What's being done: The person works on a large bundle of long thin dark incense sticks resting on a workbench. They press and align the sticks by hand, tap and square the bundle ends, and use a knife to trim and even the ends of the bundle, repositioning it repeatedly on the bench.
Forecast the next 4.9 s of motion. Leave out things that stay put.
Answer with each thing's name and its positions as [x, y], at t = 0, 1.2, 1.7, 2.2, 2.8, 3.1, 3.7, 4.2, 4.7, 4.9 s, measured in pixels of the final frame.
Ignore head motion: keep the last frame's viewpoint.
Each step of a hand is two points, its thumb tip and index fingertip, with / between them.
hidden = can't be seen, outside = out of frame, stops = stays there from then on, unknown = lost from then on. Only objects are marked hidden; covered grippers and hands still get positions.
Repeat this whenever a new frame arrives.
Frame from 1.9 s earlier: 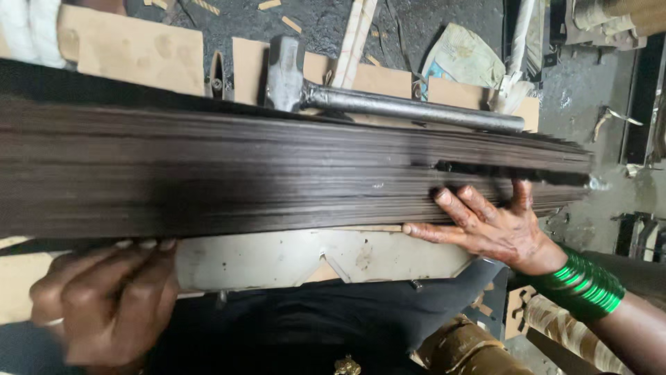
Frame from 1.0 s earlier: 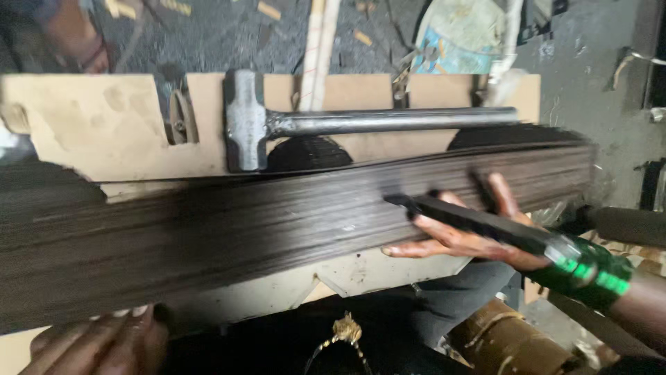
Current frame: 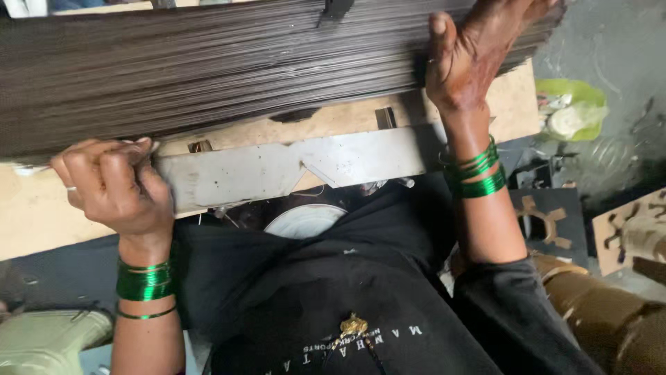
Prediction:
thin notched steel sheet: [291, 108] [293, 129] [296, 119] [270, 118] [283, 99] [279, 98] [290, 101] [290, 108] [283, 116] [290, 101]
left hand: [138, 149]/[138, 160] [149, 173]/[148, 179] unknown
right hand: [425, 16]/outside [430, 98]/[425, 103] [407, 107]/[411, 105] [400, 90]/[408, 96] [408, 77]/[411, 82] [442, 88]/[463, 56] [454, 39]/outside [417, 89]/[411, 91] [405, 106]/[407, 88] [390, 126]/[382, 96]

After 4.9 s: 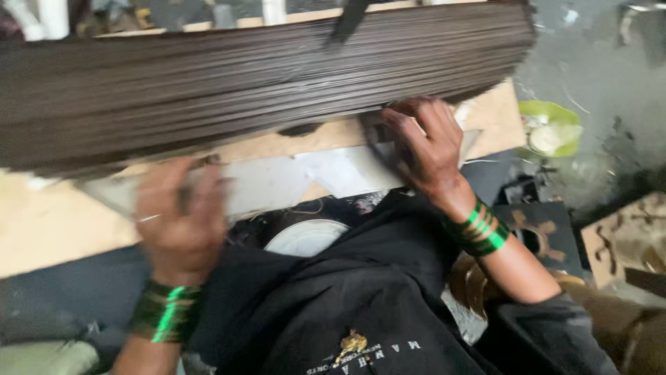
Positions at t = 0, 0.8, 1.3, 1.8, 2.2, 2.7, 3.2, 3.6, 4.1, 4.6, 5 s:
thin notched steel sheet: [312, 169] [303, 166] [309, 155] [236, 146] [220, 129] [279, 123] [308, 127] [303, 124] [301, 123] [299, 129] [299, 129]
left hand: [228, 188]/[221, 168] [303, 203]/[284, 144] [290, 176]/[293, 155] [20, 173]/[15, 170] outside [75, 175]/[55, 160] [284, 133]/[280, 138] [225, 147]/[221, 137] [105, 171]/[106, 179] [118, 179]/[125, 182] [126, 167]/[132, 181]
right hand: [387, 144]/[380, 117] [338, 183]/[337, 137] [367, 163]/[362, 145] [347, 146]/[337, 132] [322, 122]/[322, 107] [358, 118]/[366, 114] [369, 125]/[367, 121] [374, 120]/[373, 110] [399, 116]/[396, 117] [411, 117]/[405, 123] [411, 114]/[409, 123]

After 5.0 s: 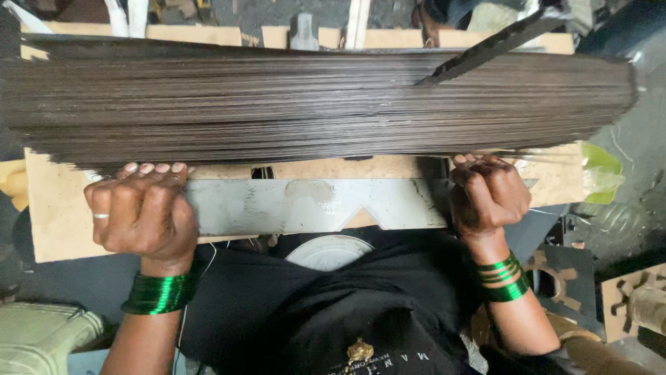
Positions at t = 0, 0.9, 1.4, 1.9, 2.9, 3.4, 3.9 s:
thin notched steel sheet: [362, 194] [360, 187] [358, 189] [360, 197] [395, 164] [381, 157] [356, 153]
left hand: [173, 164]/[177, 180] [344, 225]/[337, 171] [346, 230]/[336, 174] [316, 217]/[324, 197] [350, 183]/[348, 167] [353, 166]/[357, 161] [350, 167]/[353, 168]
right hand: [463, 154]/[460, 164] [381, 225]/[390, 168] [381, 226]/[394, 165] [420, 222]/[412, 194] [599, 158]/[600, 161] [594, 149]/[599, 150] [587, 152]/[586, 158]

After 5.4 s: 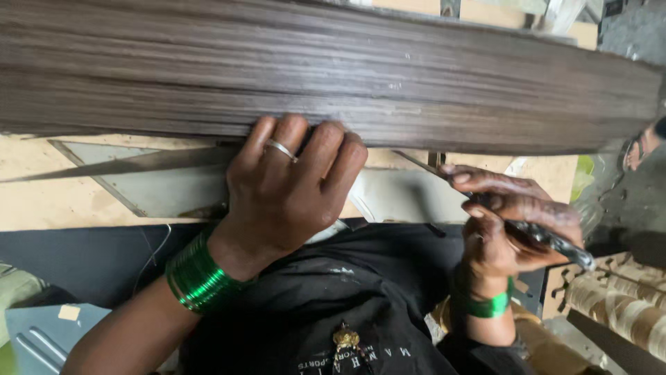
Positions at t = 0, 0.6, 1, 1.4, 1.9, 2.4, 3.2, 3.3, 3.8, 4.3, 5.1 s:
knife with black taped handle: [499, 213] [460, 230] outside [578, 78] stops
thin notched steel sheet: [338, 151] [340, 144] [351, 138] [355, 126] [345, 160] [337, 193] hidden hidden hidden hidden hidden
thin notched steel sheet: [359, 187] [359, 187] [359, 187] [359, 187] [359, 187] [359, 187] [349, 177] [348, 178] [331, 173] [299, 155] [342, 142]
left hand: [342, 135]/[341, 145] [337, 138]/[339, 156] [317, 146]/[326, 135] [184, 124]/[170, 125] [177, 168]/[170, 173] [159, 226]/[151, 210] [325, 212]/[322, 151] [329, 212]/[325, 154] [277, 189]/[287, 169] outside outside
right hand: [494, 210]/[503, 205] [474, 261]/[455, 227] [662, 79]/outside [465, 162]/[477, 111] [499, 152]/[440, 157] [454, 173]/[418, 184] [365, 209]/[382, 154] [365, 209]/[380, 157] [389, 197]/[396, 176] [411, 177]/[408, 155] [417, 149]/[437, 154]

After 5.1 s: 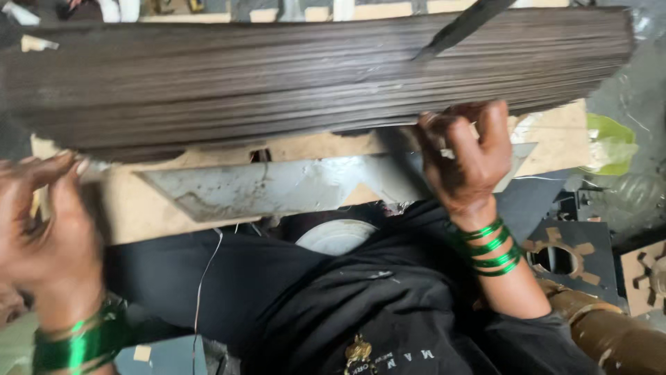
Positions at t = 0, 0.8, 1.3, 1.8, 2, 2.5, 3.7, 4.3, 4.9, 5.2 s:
knife with black taped handle: [466, 23] [472, 37] [512, 196] [473, 177] [508, 165] [429, 5] outside stops
thin notched steel sheet: [349, 128] [359, 133] [364, 134] [361, 132] [359, 131] hidden hidden hidden hidden hidden
thin notched steel sheet: [359, 172] [359, 172] [359, 172] [359, 172] [359, 172] [359, 172] [359, 172] [372, 186] [410, 151] [418, 137]
left hand: [87, 192]/[71, 173] [324, 126]/[327, 136] [335, 131]/[336, 143] [337, 132]/[337, 144] [337, 129]/[336, 137] [233, 140]/[256, 68] [260, 136]/[312, 123] [338, 209]/[329, 173] [312, 198]/[342, 169] [324, 173]/[354, 138]
right hand: [418, 125]/[434, 121] [459, 62]/[482, 27] [501, 189]/[501, 172] [463, 174]/[451, 172] [511, 155]/[497, 153] [453, 1]/outside [446, 142]/[463, 101] [399, 207]/[420, 158] [602, 119]/[605, 112] [615, 116]/[628, 116]

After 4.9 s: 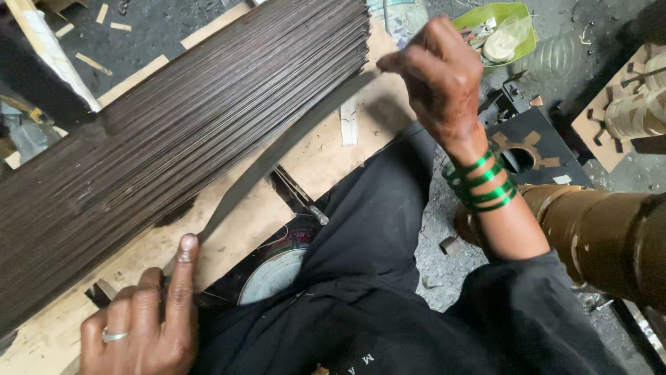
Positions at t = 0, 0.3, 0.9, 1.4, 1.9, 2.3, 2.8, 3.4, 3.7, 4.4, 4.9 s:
thin notched steel sheet: [224, 203] [219, 188] [180, 202] [167, 209] [170, 196] [142, 212] [176, 200] [169, 201] hidden hidden hidden
left hand: [172, 288]/[179, 249] [165, 262]/[163, 221] [143, 231]/[142, 209] [134, 236]/[130, 238] [138, 224]/[139, 238] [137, 220]/[133, 220] [89, 270]/[84, 268] [99, 268]/[85, 263] outside outside [105, 364]/outside
right hand: [397, 63]/[387, 61] [409, 52]/[412, 51] [397, 41]/[400, 51] [400, 62]/[380, 53] [401, 63]/[375, 43] [353, 69]/[339, 38] [307, 120]/[265, 133] [290, 129]/[244, 134] [277, 187]/[237, 190] [224, 201]/[190, 206] [248, 202]/[207, 205]

